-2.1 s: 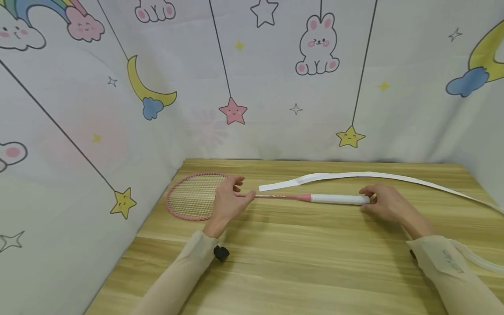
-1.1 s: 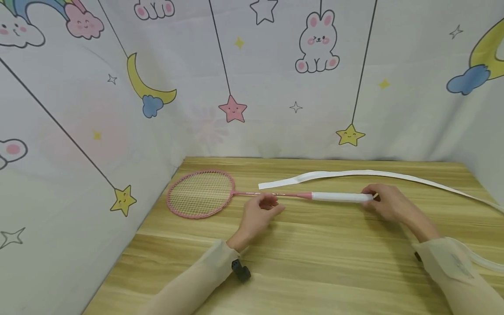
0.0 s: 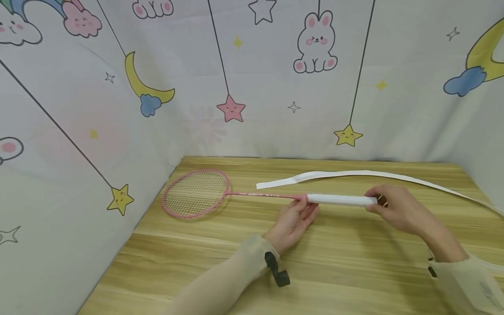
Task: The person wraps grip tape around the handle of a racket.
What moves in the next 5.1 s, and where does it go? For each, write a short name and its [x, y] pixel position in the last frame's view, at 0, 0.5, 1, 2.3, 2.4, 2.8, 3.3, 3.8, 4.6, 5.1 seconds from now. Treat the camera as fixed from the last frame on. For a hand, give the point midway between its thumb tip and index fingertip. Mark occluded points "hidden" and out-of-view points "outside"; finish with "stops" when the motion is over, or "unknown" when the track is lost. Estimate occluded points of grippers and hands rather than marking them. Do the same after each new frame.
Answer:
pink badminton racket: [266, 195] [260, 188] [234, 157] [210, 114] [210, 114] [209, 111] [210, 111] [219, 109] [261, 112] [274, 114]
white grip tape: [425, 182] [425, 182] [425, 182] [425, 182] [414, 180] [413, 178] [413, 179] [413, 180] [435, 193] [443, 194]
left hand: [301, 195] [296, 191] [290, 181] [236, 174] [234, 175] [231, 175] [233, 174] [239, 172] [272, 177] [281, 181]
right hand: [358, 202] [354, 207] [333, 215] [270, 188] [265, 185] [259, 186] [259, 185] [262, 181] [276, 197] [280, 199]

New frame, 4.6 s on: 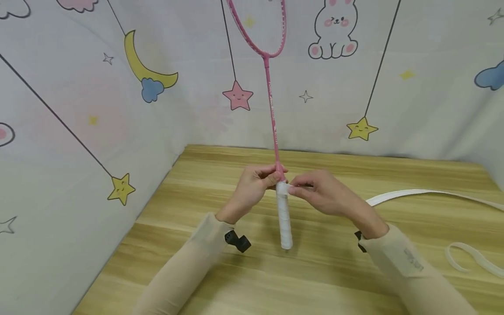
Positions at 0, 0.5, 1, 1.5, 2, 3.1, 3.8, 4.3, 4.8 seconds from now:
pink badminton racket: [271, 101] [285, 103] [287, 102] [291, 106] [292, 106] [305, 91] [319, 95] [312, 96] [314, 91]
white grip tape: [457, 195] [465, 197] [471, 197] [471, 199] [472, 199] [474, 203] [477, 204] [479, 206] [480, 209]
left hand: [281, 172] [290, 177] [296, 182] [293, 187] [293, 185] [300, 187] [297, 186] [300, 189] [293, 187]
right hand: [284, 193] [288, 196] [293, 196] [294, 197] [290, 196] [297, 181] [301, 186] [296, 185] [297, 189]

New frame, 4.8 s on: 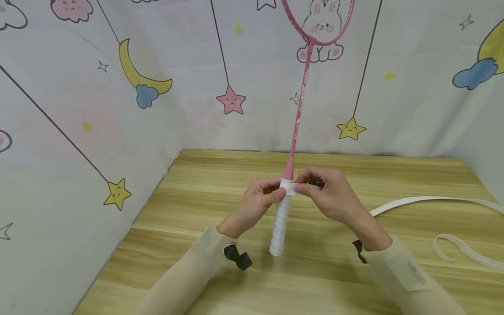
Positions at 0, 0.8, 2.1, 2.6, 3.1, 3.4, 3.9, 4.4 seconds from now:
pink badminton racket: [302, 93] [274, 94] [281, 108] [283, 110] [286, 111] [285, 112] [277, 111] [283, 106]
left hand: [285, 185] [289, 192] [288, 187] [289, 190] [289, 190] [292, 194] [288, 190] [290, 190]
right hand: [289, 187] [293, 189] [287, 192] [291, 196] stops

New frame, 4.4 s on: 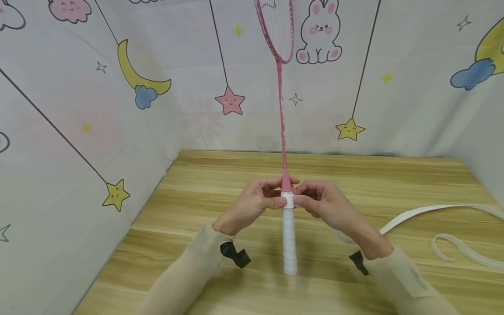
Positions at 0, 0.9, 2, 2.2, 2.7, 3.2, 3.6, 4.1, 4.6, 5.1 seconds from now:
pink badminton racket: [282, 107] [264, 111] [287, 106] [282, 109] [280, 111] [276, 113] [277, 110] [284, 102] [285, 105] [288, 100]
white grip tape: [454, 206] [451, 207] [447, 210] [445, 209] [443, 209] [442, 209] [441, 210] [438, 210] [437, 211] [433, 213]

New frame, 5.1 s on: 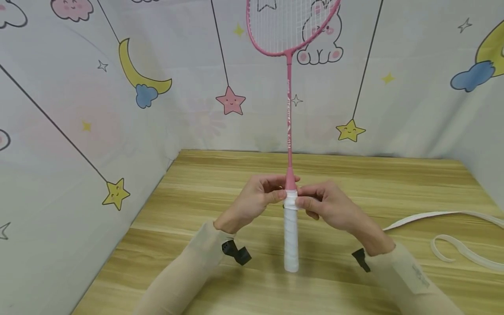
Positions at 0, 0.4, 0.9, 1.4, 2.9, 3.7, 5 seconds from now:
pink badminton racket: [289, 100] [299, 100] [297, 102] [286, 102] [281, 103] [272, 100] [253, 92]
white grip tape: [433, 214] [430, 214] [429, 216] [428, 221] [419, 223] [415, 225] [411, 236]
left hand: [289, 186] [290, 181] [292, 186] [289, 186] [285, 180] [282, 180] [284, 176]

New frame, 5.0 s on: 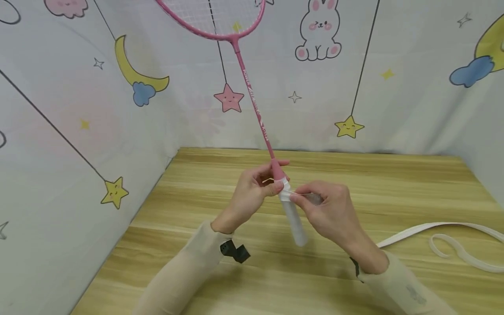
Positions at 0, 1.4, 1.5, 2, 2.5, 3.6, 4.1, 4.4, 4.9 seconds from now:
pink badminton racket: [250, 89] [268, 101] [266, 102] [283, 88] [268, 94] [251, 87] [249, 101] [244, 98] [258, 82]
white grip tape: [409, 232] [406, 233] [405, 232] [399, 232] [400, 235] [403, 238] [404, 238] [404, 238] [393, 233]

